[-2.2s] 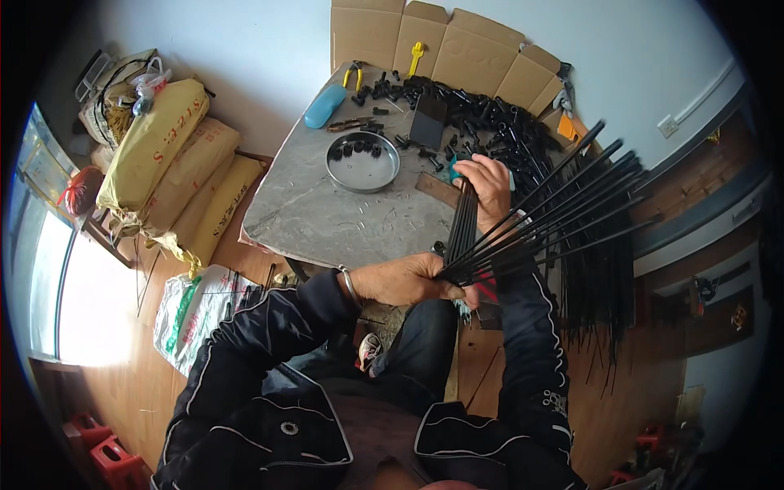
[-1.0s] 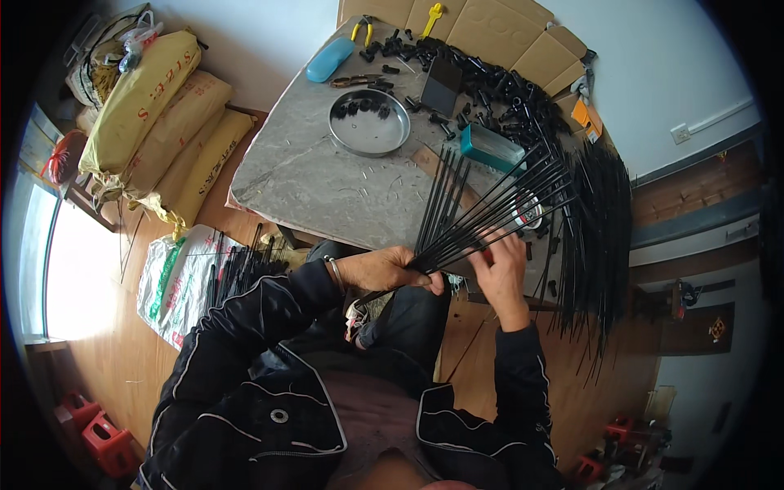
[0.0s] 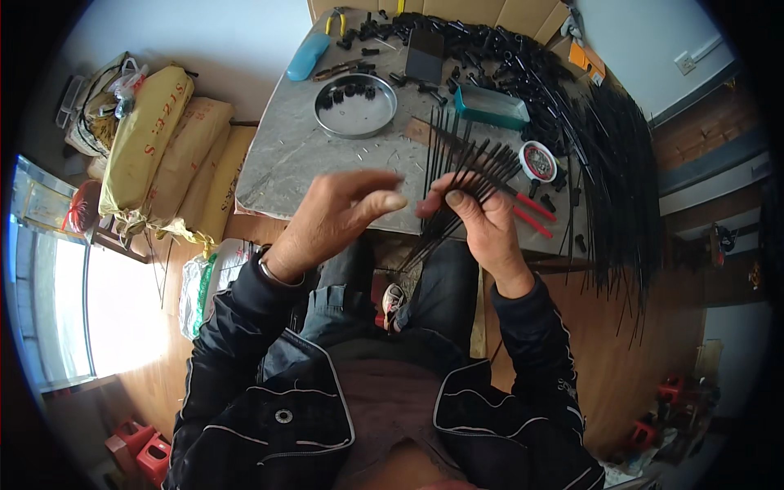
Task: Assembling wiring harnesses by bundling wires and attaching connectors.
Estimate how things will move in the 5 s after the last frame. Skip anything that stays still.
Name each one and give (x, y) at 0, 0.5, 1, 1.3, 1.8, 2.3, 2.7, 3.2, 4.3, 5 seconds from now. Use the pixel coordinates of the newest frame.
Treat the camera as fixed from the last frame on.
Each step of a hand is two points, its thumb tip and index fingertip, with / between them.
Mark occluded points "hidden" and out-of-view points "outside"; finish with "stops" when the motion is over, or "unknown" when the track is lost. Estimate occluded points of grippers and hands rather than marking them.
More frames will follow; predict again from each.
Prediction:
bundle of thin black rods: (443, 214) (449, 189) (457, 182) (453, 182) (456, 178) (459, 182) (463, 184) (463, 188) (465, 189) (469, 194)
short thin metal wire: hidden hidden hidden (476, 94) (508, 158) (510, 172) (513, 168) (512, 170) (505, 170) hidden
left hand: (401, 218)/(395, 203) (489, 182)/(494, 174) (485, 190)/(494, 171) (484, 189)/(492, 173) (481, 178)/(494, 162) (486, 182)/(499, 163) (492, 192)/(503, 176) (495, 193)/(504, 178) (491, 220)/(503, 179) (483, 232)/(494, 189)
right hand: (450, 193)/(436, 187) (450, 215)/(439, 186) (476, 108)/(478, 107) (485, 100)/(490, 97) (527, 171)/(532, 160) (527, 186)/(522, 163) (531, 185)/(525, 168) (539, 185)/(532, 173) (514, 180)/(522, 168) (496, 189)/(516, 176)

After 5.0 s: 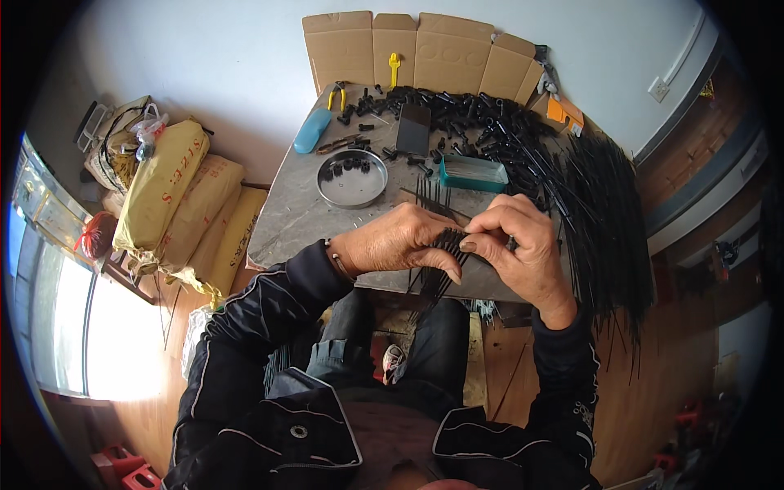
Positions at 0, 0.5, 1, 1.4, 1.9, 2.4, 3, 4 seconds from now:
bundle of thin black rods: (441, 251) (442, 251) (433, 263) (431, 268) (441, 278) stops
left hand: (455, 282)/(465, 245) (453, 274)/(457, 253) (436, 304)/(441, 241) (431, 302)/(439, 239) (425, 322)/(438, 262) (423, 328)/(439, 265) (428, 327)/(439, 265) (429, 325)/(440, 267)
right hand: (462, 245)/(478, 232) (439, 235)/(451, 215) (447, 207)/(452, 200) (450, 214)/(454, 209) (463, 217)/(463, 206) (475, 170)/(474, 164) (461, 196)/(459, 194) (458, 203)/(455, 197)

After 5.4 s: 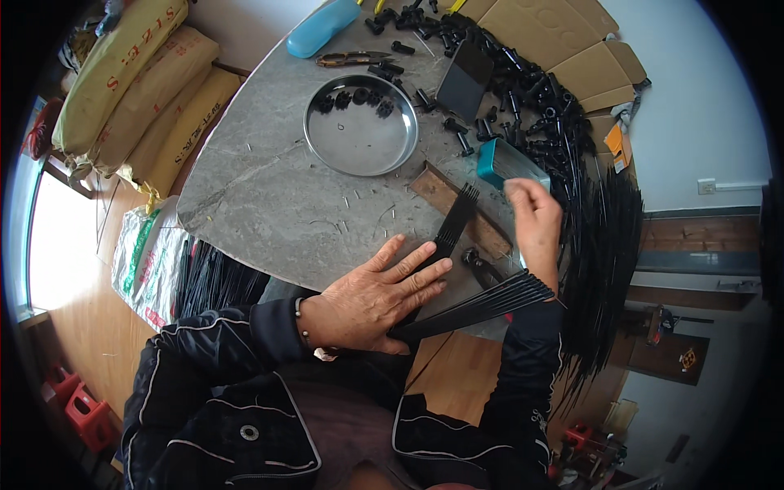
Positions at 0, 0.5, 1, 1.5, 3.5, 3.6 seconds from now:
right hand: (511, 190)/(511, 184) (527, 165)/(531, 167) (519, 172)/(524, 172) (504, 201)/(505, 198) (492, 208)/(496, 196) (495, 211)/(498, 200)

